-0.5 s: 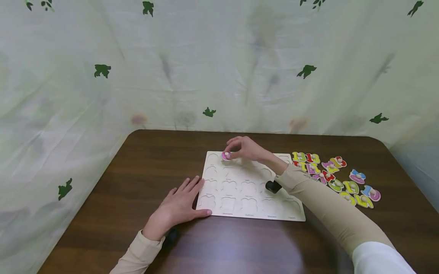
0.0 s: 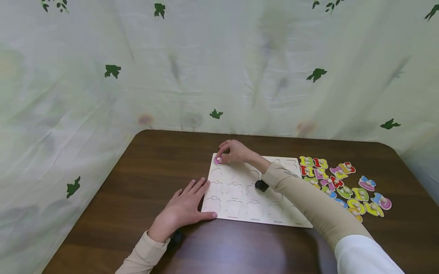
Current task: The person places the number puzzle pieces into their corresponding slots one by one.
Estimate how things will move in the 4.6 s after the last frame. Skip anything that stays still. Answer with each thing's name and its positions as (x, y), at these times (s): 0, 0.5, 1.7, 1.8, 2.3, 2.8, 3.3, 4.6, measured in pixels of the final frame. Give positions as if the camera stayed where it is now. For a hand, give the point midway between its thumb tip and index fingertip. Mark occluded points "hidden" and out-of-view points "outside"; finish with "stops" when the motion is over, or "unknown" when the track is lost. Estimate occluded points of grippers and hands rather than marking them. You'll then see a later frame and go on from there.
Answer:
orange number 1 puzzle piece: (338, 215) (338, 215) (338, 215) (338, 215) (338, 215) (338, 215) (338, 215) (313, 196)
right hand: (212, 159) (213, 157) (270, 160) (277, 164) (308, 186) (328, 205) (327, 214) (304, 196)

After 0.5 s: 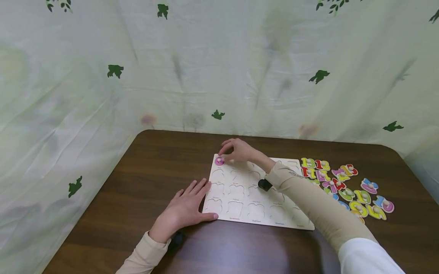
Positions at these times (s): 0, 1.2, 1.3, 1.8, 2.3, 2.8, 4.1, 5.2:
orange number 1 puzzle piece: (340, 218) (340, 218) (340, 218) (340, 218) (340, 218) (340, 218) (315, 198) (258, 162)
right hand: (215, 157) (272, 161) (279, 165) (310, 188) (330, 207) (328, 216) (306, 198) (251, 162)

